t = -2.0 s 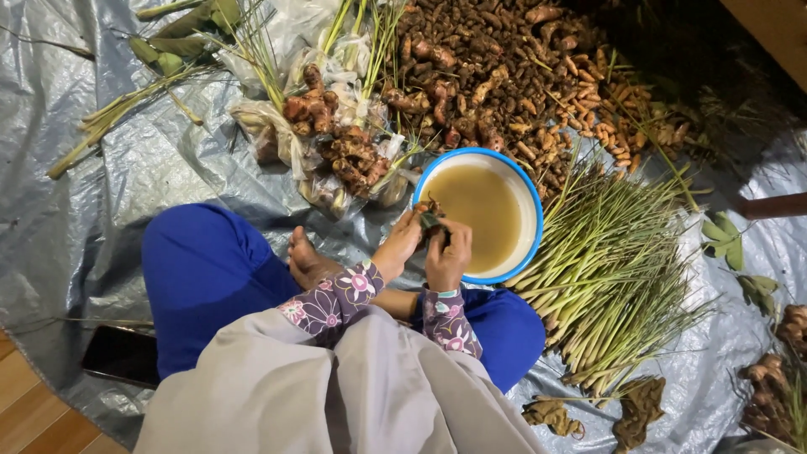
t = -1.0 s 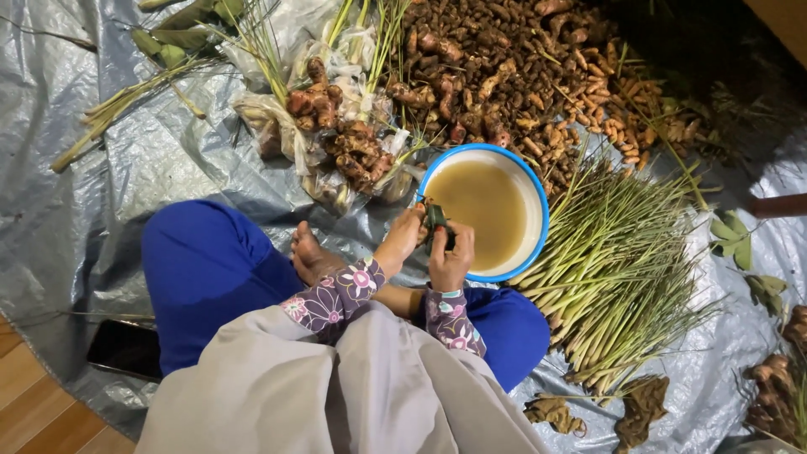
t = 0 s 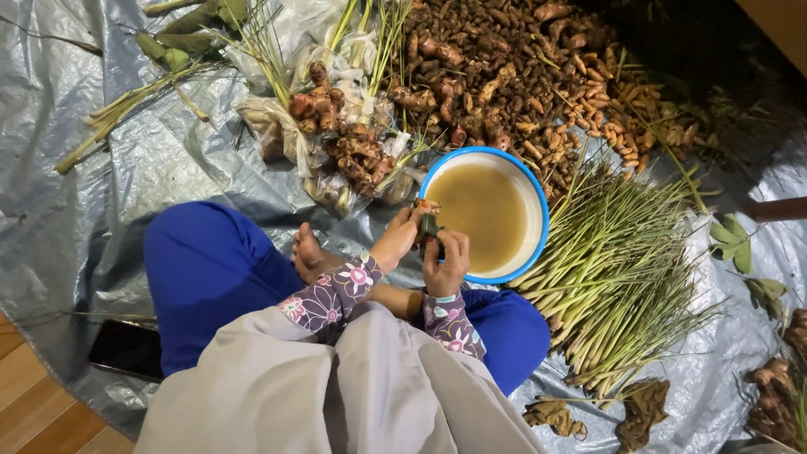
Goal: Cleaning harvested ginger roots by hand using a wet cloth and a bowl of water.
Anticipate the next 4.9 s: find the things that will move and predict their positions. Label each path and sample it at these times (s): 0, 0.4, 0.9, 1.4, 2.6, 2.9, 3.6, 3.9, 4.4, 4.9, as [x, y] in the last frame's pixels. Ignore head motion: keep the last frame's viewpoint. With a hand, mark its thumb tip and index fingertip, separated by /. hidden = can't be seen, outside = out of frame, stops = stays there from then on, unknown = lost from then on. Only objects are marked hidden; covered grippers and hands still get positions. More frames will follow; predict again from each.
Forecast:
knobby ginger root: [426, 212] [429, 230] [428, 227] [424, 218] [419, 222] [425, 232] [436, 235] [425, 224] [433, 230] [432, 234]
dark green scrubbing cloth: [429, 230] [449, 220] [464, 223] [432, 230] [427, 227] [438, 226] [474, 221] [440, 225] [449, 224] [460, 220]
left hand: [429, 199]/[428, 215] [435, 220]/[435, 233] [425, 193]/[432, 227] [427, 193]/[439, 216] [417, 200]/[427, 219] [428, 214]/[432, 228] [444, 219]/[443, 246] [421, 204]/[430, 227] [435, 221]/[428, 243] [425, 208]/[425, 236]
right hand: [432, 237]/[434, 234] [452, 230]/[454, 226] [472, 228]/[471, 226] [435, 237]/[438, 233] [429, 235]/[433, 229] [442, 235]/[445, 231] [483, 225]/[482, 223] [442, 233]/[445, 230] [452, 230]/[453, 226] [466, 223]/[466, 221]

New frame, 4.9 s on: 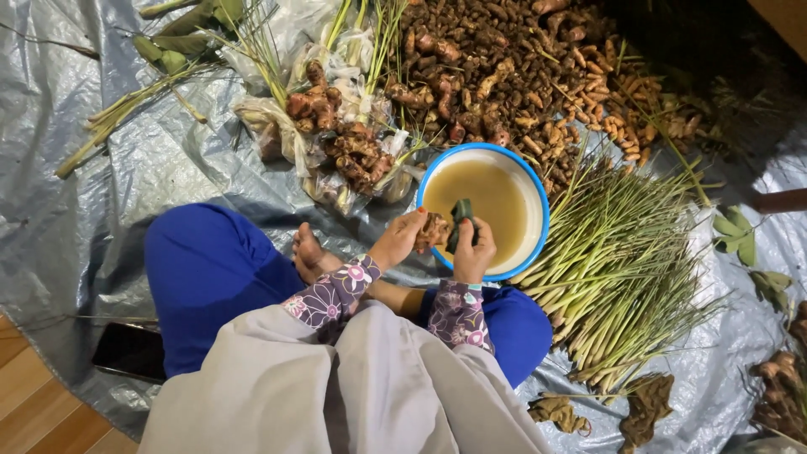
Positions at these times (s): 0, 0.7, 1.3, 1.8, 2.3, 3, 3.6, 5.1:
knobby ginger root: [432, 232] [433, 226] [429, 222] [431, 212] [431, 234] [425, 220] [423, 244] [426, 235]
dark green scrubbing cloth: [460, 218] [450, 219] [469, 220] [431, 226] [449, 219] [421, 233] [442, 225] [455, 225]
left hand: [425, 206]/[426, 234] [441, 220]/[440, 227] [423, 198]/[442, 214] [421, 201]/[431, 212] [432, 223]/[434, 234] [422, 203]/[429, 213] [431, 218]/[418, 233] [425, 212]/[431, 226]
right hand: [467, 222]/[467, 219] [452, 227]/[453, 223] [474, 226]/[475, 224] [437, 231]/[438, 227] [454, 224]/[455, 223] [424, 241]/[429, 237] [447, 230]/[447, 226] [463, 227]/[463, 224]

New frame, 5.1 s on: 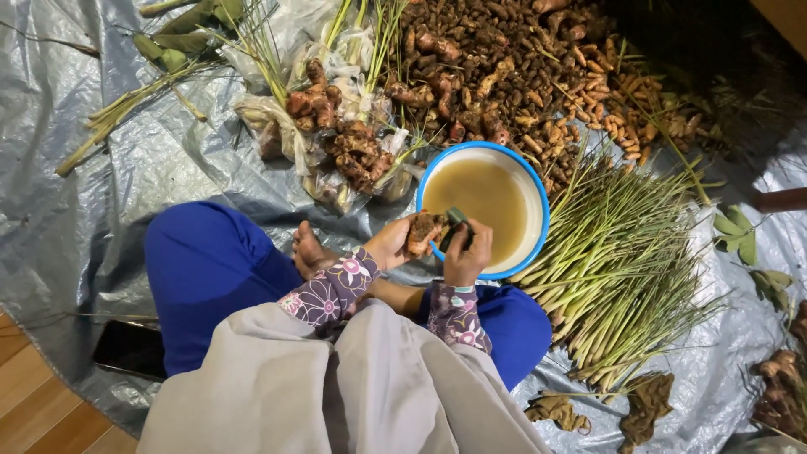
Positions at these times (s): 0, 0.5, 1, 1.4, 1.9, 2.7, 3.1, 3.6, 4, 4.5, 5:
knobby ginger root: [426, 233] [425, 216] [424, 236] [418, 220] [420, 233] [419, 236] [420, 225] [417, 220] [424, 237] [427, 219] [429, 233]
dark green scrubbing cloth: [455, 223] [419, 241] [445, 221] [431, 233] [434, 220] [432, 222] [457, 219] [429, 230] [443, 225] [425, 231] [440, 230]
left hand: [425, 210]/[431, 225] [423, 191]/[433, 206] [425, 207]/[426, 231] [410, 192]/[423, 206] [416, 194]/[413, 225] [415, 194]/[420, 223] [405, 186]/[418, 216] [412, 192]/[420, 206] [425, 196]/[425, 213] [417, 198]/[435, 211] [430, 212]/[430, 219]
right hand: [463, 225]/[463, 222] [423, 238]/[425, 234] [452, 226]/[453, 223] [437, 238]/[438, 234] [445, 226]/[444, 222] [442, 230]/[443, 226] [464, 223]/[464, 221] [434, 235]/[435, 229] [451, 229]/[450, 225] [429, 237]/[434, 232] [450, 229]/[448, 227]

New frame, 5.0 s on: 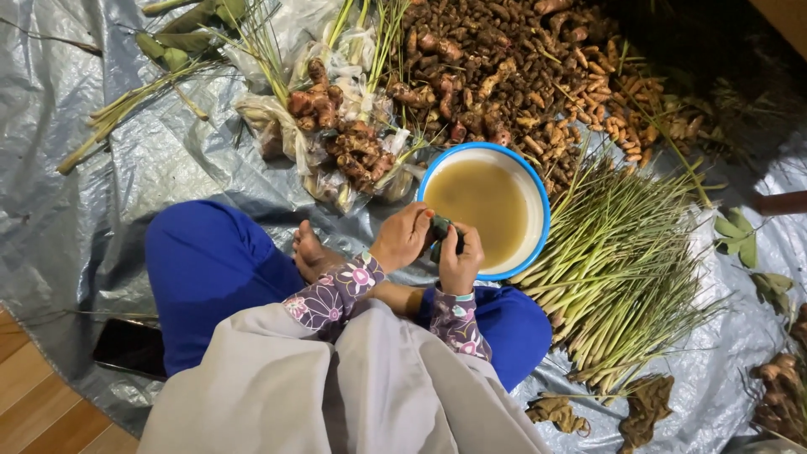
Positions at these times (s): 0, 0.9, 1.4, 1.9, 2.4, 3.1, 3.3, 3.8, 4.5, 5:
knobby ginger root: [429, 232] [425, 232] [427, 234] [421, 229] [417, 215] [419, 235] [422, 236] [414, 229] [419, 223] [429, 218]
dark green scrubbing cloth: [440, 230] [438, 224] [440, 224] [447, 223] [414, 238] [436, 222] [447, 217] [430, 229] [438, 233] [429, 230]
left hand: [430, 211]/[430, 219] [428, 219]/[421, 227] [429, 219]/[427, 224] [411, 197]/[417, 222] [405, 186]/[417, 210] [424, 201]/[423, 221] [425, 201]/[421, 216] [425, 188]/[432, 205] [419, 179]/[428, 198] [424, 197]/[435, 213]
right hand: [450, 228]/[447, 226] [443, 229]/[444, 229] [447, 231]/[448, 228] [453, 229]/[453, 227] [419, 242]/[419, 238] [442, 227]/[442, 225] [453, 223]/[454, 221] [434, 235]/[435, 232] [445, 238]/[445, 236] [435, 237]/[436, 233]

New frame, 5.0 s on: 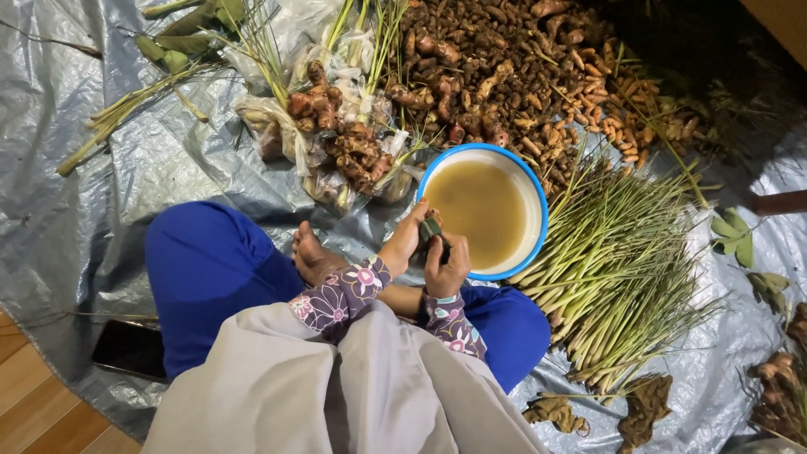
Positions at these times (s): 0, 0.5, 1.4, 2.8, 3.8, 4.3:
knobby ginger root: [430, 219] [427, 235] [414, 216] [422, 224] [435, 238] [424, 231]
dark green scrubbing cloth: [430, 231] [439, 220] [425, 213] [456, 225] [449, 218] [458, 221]
left hand: [425, 198]/[436, 214] [426, 213]/[439, 209] [413, 187]/[431, 200] [410, 195]/[422, 214] [440, 229]/[426, 250] [419, 198]/[426, 220]
right hand: [436, 237]/[437, 233] [444, 223]/[447, 222] [433, 219]/[433, 217] [465, 222]/[467, 218] [457, 217]/[457, 215] [470, 215]/[467, 216]

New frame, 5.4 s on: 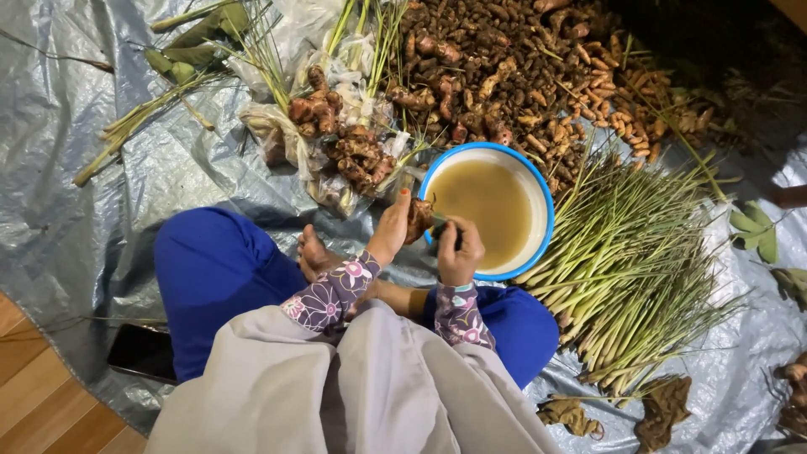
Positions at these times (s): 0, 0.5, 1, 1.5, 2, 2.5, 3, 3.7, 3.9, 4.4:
knobby ginger root: [419, 218] [432, 233] [420, 221] [422, 234] [414, 231] [417, 237] [420, 234] [413, 237] [413, 236] [422, 229]
left hand: [403, 195]/[417, 205] [438, 218]/[431, 236] [409, 190]/[418, 210] [425, 202]/[428, 215] [416, 199]/[422, 212] [425, 210]/[423, 218] [426, 204]/[429, 221] [421, 198]/[428, 216] [422, 193]/[418, 220] [431, 187]/[429, 211]
right hand: [450, 222]/[446, 218] [456, 223]/[452, 219] [464, 225]/[460, 221] [445, 223]/[443, 219] [438, 231]/[435, 228] [431, 225]/[433, 225] [462, 217]/[462, 216] [430, 224]/[434, 225] [432, 222]/[434, 224] [469, 217]/[464, 222]

